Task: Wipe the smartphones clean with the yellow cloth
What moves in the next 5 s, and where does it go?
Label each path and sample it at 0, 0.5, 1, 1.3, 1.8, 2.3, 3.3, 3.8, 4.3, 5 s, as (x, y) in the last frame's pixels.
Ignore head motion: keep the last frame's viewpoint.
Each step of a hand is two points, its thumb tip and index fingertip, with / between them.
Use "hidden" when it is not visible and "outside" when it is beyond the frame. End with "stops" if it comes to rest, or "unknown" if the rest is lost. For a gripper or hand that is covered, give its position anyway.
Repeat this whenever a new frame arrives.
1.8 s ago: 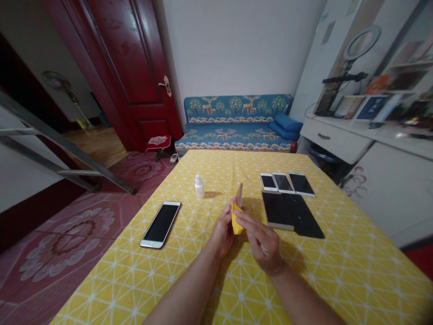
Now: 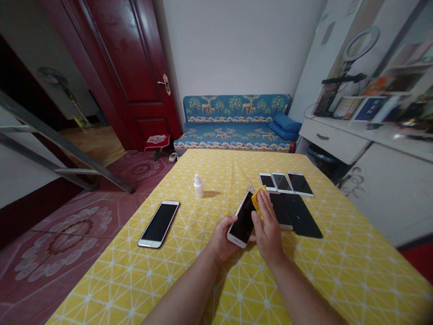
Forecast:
white smartphone: (246, 218) (239, 214) (228, 207) (232, 209) (241, 214) (235, 211) (229, 206) (235, 210) (244, 219) (225, 208)
yellow cloth: (259, 201) (240, 201) (223, 220) (222, 219) (241, 200) (232, 205) (228, 209) (225, 216) (252, 198) (224, 222)
left hand: (238, 218)/(249, 214) (231, 211)/(240, 209) (221, 205)/(231, 207) (223, 203)/(244, 210) (232, 207)/(246, 205) (228, 205)/(239, 206) (221, 203)/(233, 205) (216, 202)/(237, 208) (237, 211)/(247, 211) (217, 203)/(234, 206)
right hand: (255, 213)/(259, 193) (233, 226)/(238, 200) (228, 237)/(216, 223) (222, 241)/(216, 218) (229, 226)/(239, 197) (221, 240)/(228, 205) (220, 243)/(221, 210) (225, 238)/(220, 214) (237, 220)/(252, 195) (219, 254)/(213, 225)

